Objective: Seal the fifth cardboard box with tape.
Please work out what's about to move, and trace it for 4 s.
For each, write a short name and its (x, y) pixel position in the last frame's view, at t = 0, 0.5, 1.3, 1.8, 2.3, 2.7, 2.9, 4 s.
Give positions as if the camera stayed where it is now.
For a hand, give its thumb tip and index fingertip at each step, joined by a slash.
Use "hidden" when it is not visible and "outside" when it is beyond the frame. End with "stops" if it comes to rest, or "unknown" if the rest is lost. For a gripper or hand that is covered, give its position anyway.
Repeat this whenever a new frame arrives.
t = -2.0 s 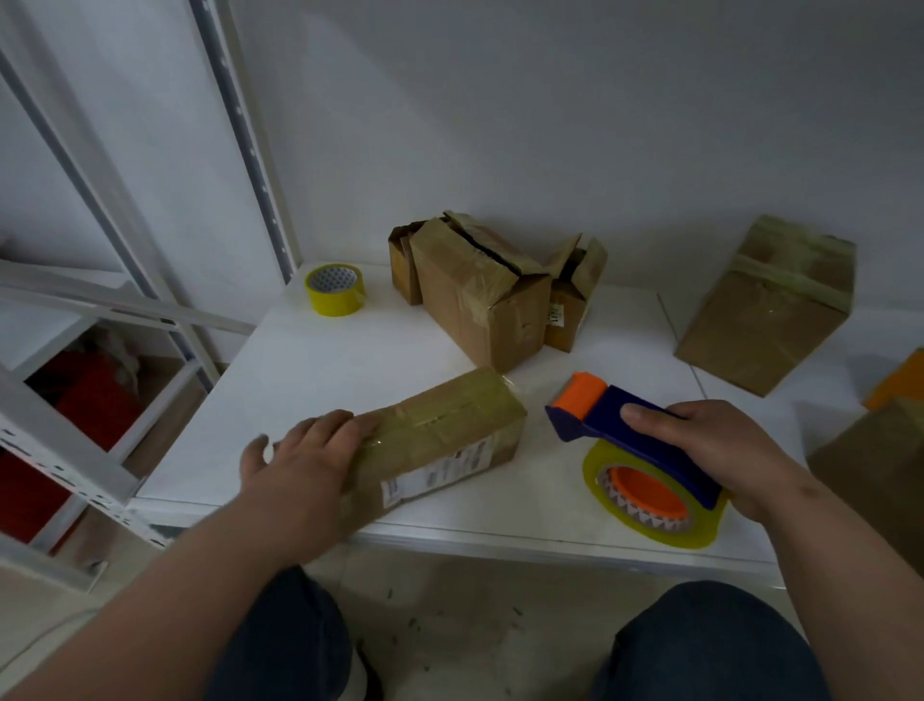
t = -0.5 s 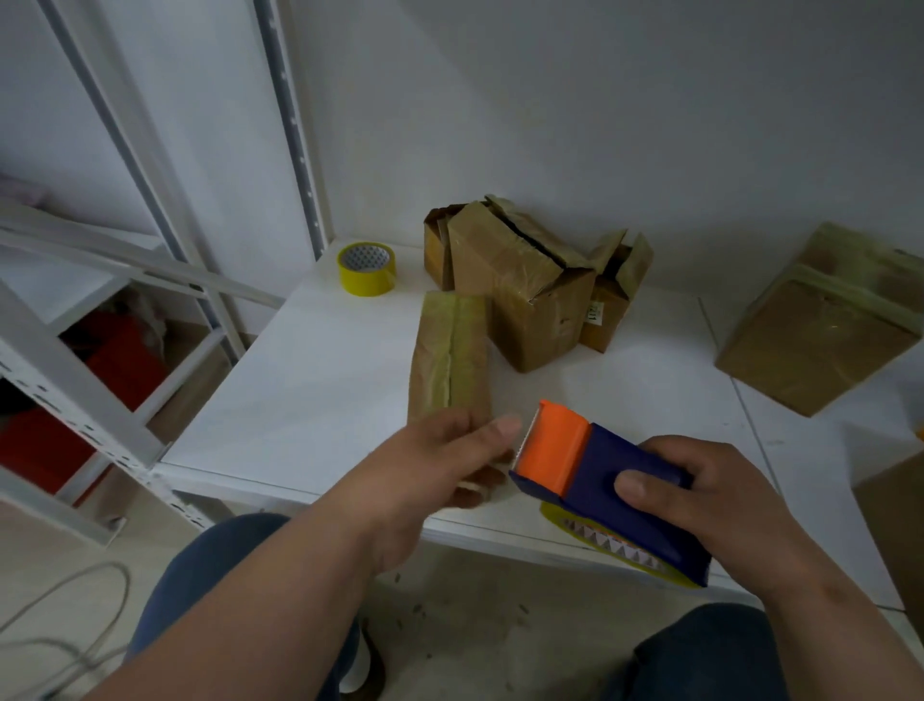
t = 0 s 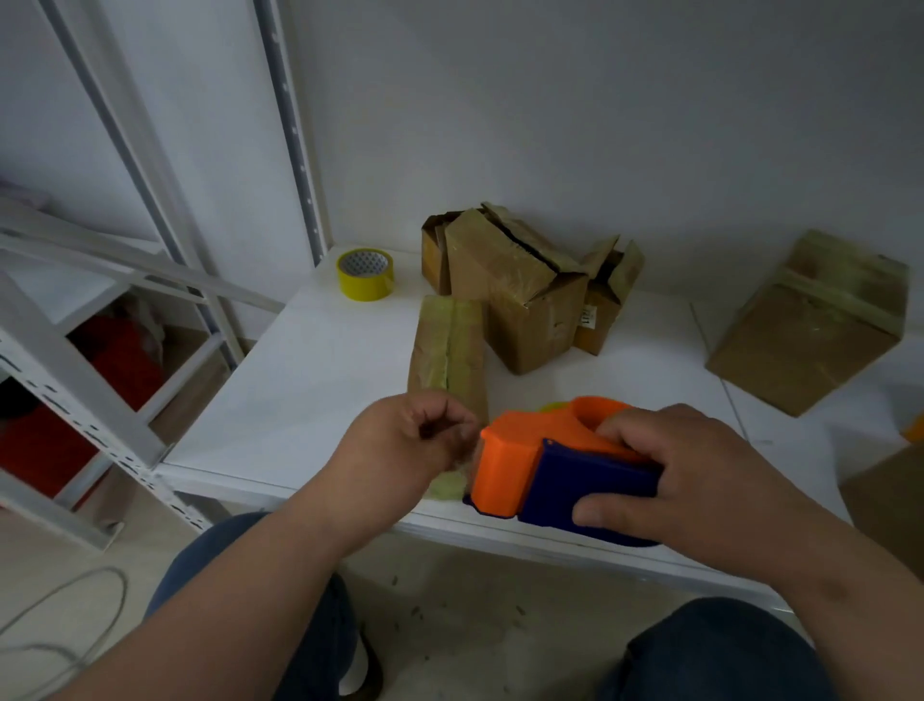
blue and orange tape dispenser: (566, 473) (580, 442) (624, 423) (598, 436) (579, 439) (594, 461) (596, 437) (586, 502)
left hand: (468, 426)/(482, 438) (428, 403)/(444, 414) (372, 418)/(382, 416) (411, 434)/(414, 429) (475, 428)/(441, 371) (477, 429)/(432, 368) (473, 427)/(429, 368) (476, 403)/(517, 456)
right hand: (571, 524)/(589, 476) (587, 494)/(595, 465) (605, 412)/(616, 411) (568, 427)/(587, 428) (536, 426)/(568, 428) (532, 433)/(562, 423) (551, 409)/(590, 419) (611, 521)/(592, 486)

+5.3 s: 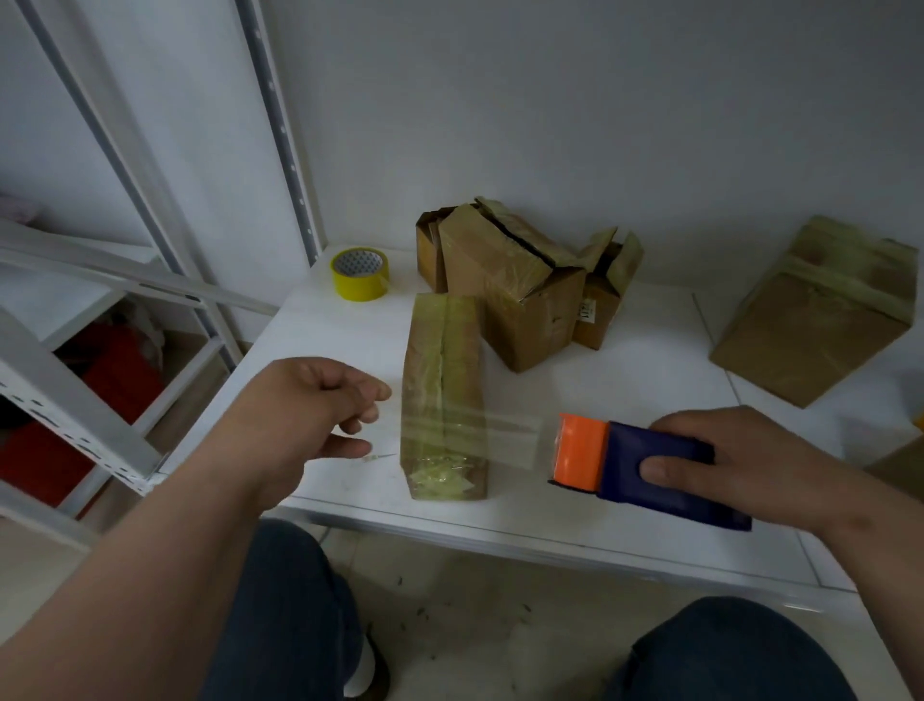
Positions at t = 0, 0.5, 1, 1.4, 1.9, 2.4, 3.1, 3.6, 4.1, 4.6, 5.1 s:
blue and orange tape dispenser: (642, 468) (618, 421) (579, 432) (575, 428) (600, 462) (600, 438) (582, 466) (594, 457) (581, 440) (626, 456) (656, 475)
long narrow cardboard box: (443, 395) (443, 395) (443, 395) (443, 383) (440, 386) (431, 365) (437, 367) (437, 367) (440, 378) (444, 387) (451, 390)
left hand: (368, 388)/(386, 394) (370, 403)/(374, 411) (406, 434)/(375, 397) (475, 425)/(422, 365) (470, 425)/(416, 366) (494, 388)/(497, 379) (490, 417)/(495, 389) (476, 404)/(484, 377) (486, 450)/(508, 407) (495, 444)/(405, 373) (508, 519)/(396, 382)
right hand: (646, 464)/(640, 465) (595, 402)/(610, 416) (536, 418)/(571, 424) (534, 418)/(570, 420) (540, 435)/(570, 437) (588, 423)/(607, 433) (585, 467)/(589, 451) (601, 469)/(607, 455) (575, 458)/(606, 455) (622, 471)/(657, 485) (649, 489)/(682, 508)

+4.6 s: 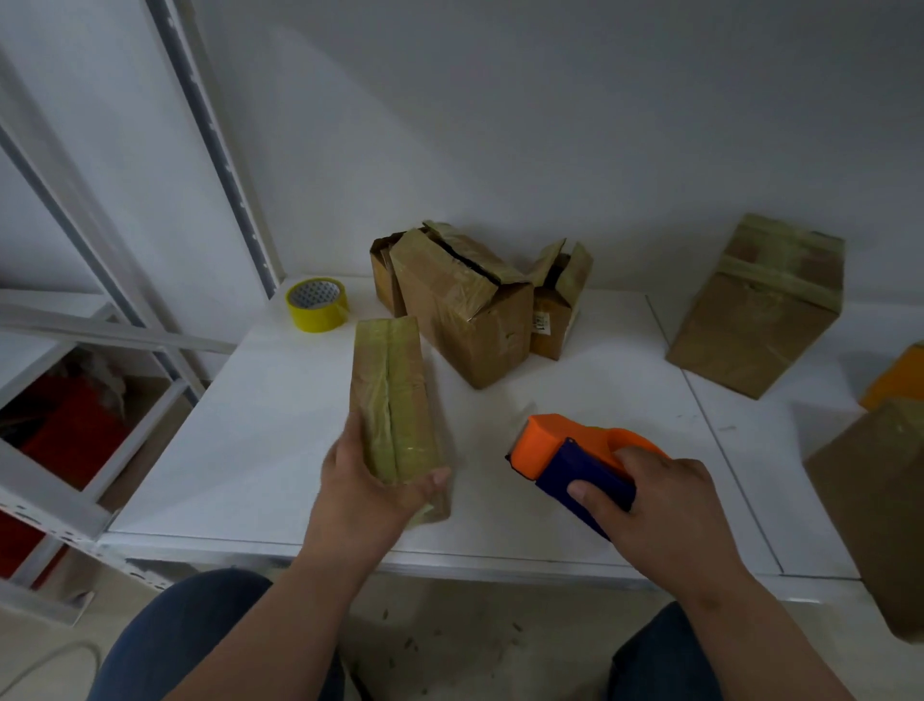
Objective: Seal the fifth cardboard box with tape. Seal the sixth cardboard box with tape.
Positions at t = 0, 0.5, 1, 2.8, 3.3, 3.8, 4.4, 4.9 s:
blue and orange tape dispenser: (580, 467) (611, 483) (705, 435) (766, 349) (761, 352) (734, 365) (730, 350) (740, 356)
long narrow cardboard box: (396, 415) (389, 421) (616, 357) (665, 333) stops
small cardboard box with white label: (559, 301) (559, 301) (559, 301) (591, 273) (602, 296) (600, 294) (599, 294) (619, 343)
left hand: (450, 468)/(358, 404) (455, 548)/(340, 416) (665, 453)/(574, 322) (589, 295)/(585, 282) (591, 301)/(582, 313) (604, 339)/(598, 298) (597, 313)/(611, 275) (601, 359)/(629, 331)
right hand: (577, 483)/(613, 493) (604, 498)/(639, 513) (697, 444)/(723, 459) (760, 345)/(777, 370) (758, 349)/(780, 374) (731, 364)/(745, 383) (728, 351)/(749, 370) (739, 357)/(766, 379)

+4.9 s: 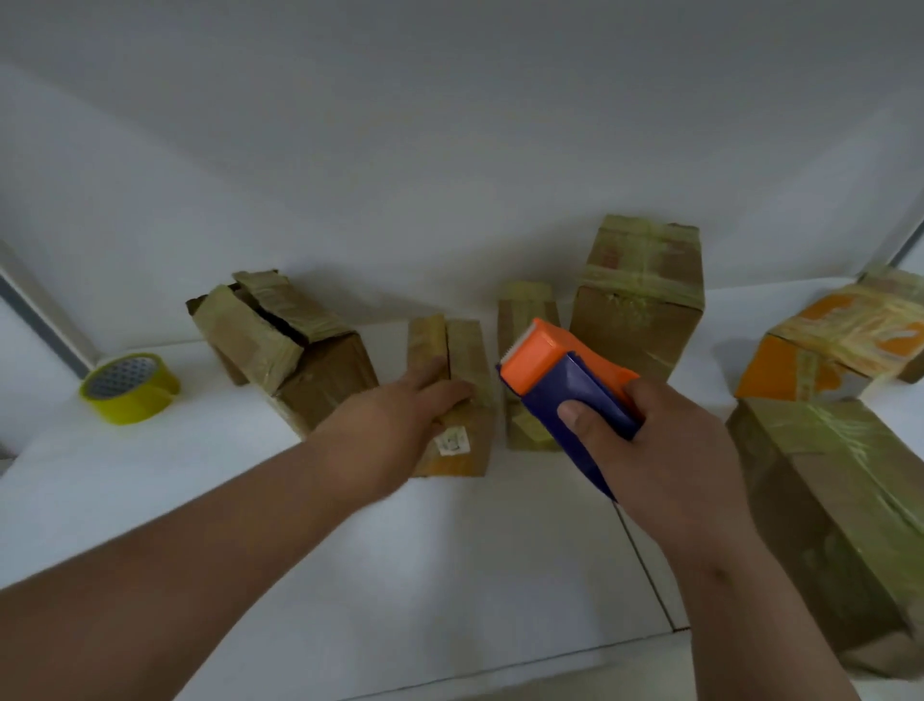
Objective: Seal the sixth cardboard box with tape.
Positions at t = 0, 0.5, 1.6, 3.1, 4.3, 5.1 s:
blue and orange tape dispenser: (572, 397) (367, 589) outside (363, 502) (425, 490) (421, 585)
small cardboard box with white label: (450, 396) (211, 605) (205, 657) (205, 657) (205, 657) (169, 657)
left hand: (440, 414)/(469, 374) (109, 684)/(188, 664) outside/(153, 578) outside (103, 667)/(123, 674) (178, 578)/(146, 520)
right hand: (568, 400)/(605, 419) (361, 632)/(415, 590) outside/(155, 666) (271, 498)/(389, 479) (359, 500)/(418, 481) (359, 565)/(415, 569)

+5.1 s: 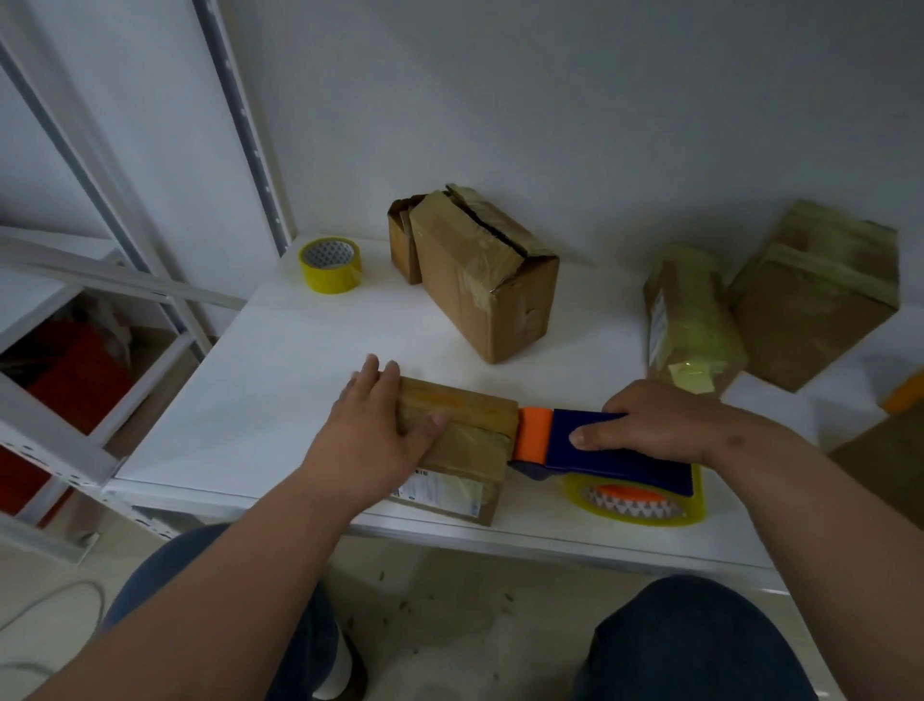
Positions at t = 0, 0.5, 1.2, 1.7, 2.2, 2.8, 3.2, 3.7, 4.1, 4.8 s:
blue and orange tape dispenser: (609, 460) (615, 467) (624, 470) (621, 498) (656, 480) (636, 510) (616, 511) (576, 483) (655, 483) (644, 445)
left hand: (442, 401)/(396, 360) (488, 462)/(450, 359) (488, 461)/(450, 360) (491, 461)/(449, 361) (487, 448)/(447, 350) (547, 458)/(550, 476) (483, 414)/(526, 473) (466, 408)/(484, 429) (344, 361)/(352, 377) (330, 357)/(335, 368)
right hand: (564, 432)/(599, 450) (578, 438)/(604, 456) (576, 449)/(612, 459) (566, 439)/(585, 469) (606, 425)/(644, 456) (673, 512)/(643, 488) (641, 518)/(624, 493) (588, 514)/(591, 474) (682, 483)/(649, 461) (639, 424)/(632, 439)

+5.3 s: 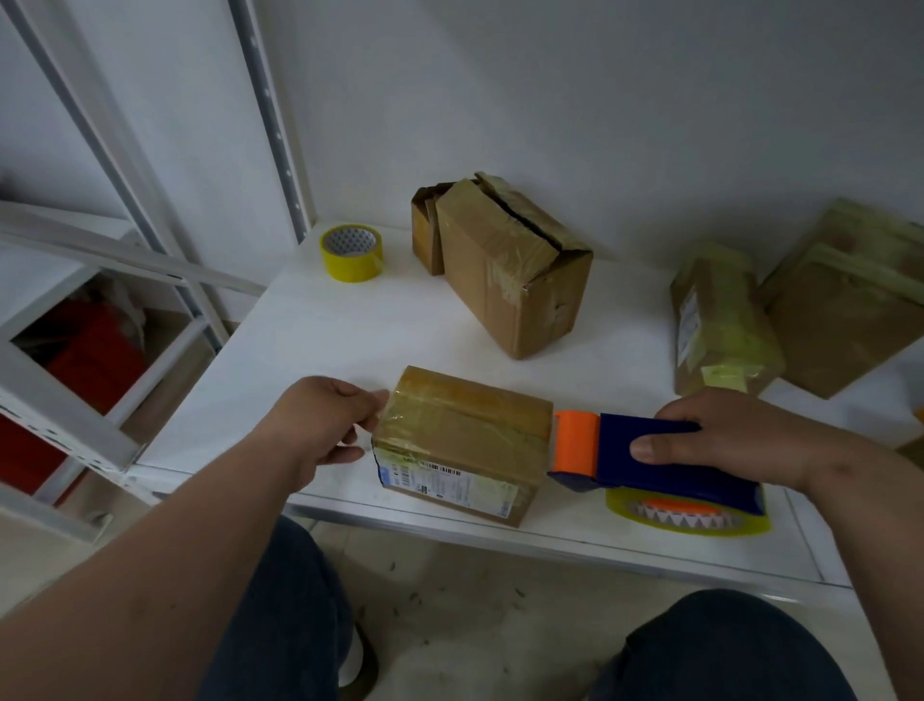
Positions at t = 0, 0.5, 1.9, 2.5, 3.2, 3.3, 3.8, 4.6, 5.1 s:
blue and orange tape dispenser: (658, 465) (643, 471) (647, 485) (692, 454) (679, 479) (681, 480) (654, 490) (639, 489) (711, 477)
small cardboard box with white label: (462, 444) (462, 446) (486, 449) (485, 451) (466, 442) (481, 433) (508, 416) stops
left hand: (382, 390)/(385, 407) (369, 421)/(413, 404) (539, 465)/(500, 361) (493, 400)/(481, 332) (560, 526)/(545, 424) (544, 516)/(552, 439) (565, 413)/(565, 409) (491, 396)/(512, 425) (399, 363)/(420, 380)
right hand: (628, 439)/(644, 459) (605, 448)/(626, 461) (588, 443)/(628, 459) (669, 418)/(700, 454) (697, 481)/(691, 480) (699, 483)/(695, 482) (687, 499)/(666, 481) (664, 508)/(646, 470) (738, 473)/(703, 467)

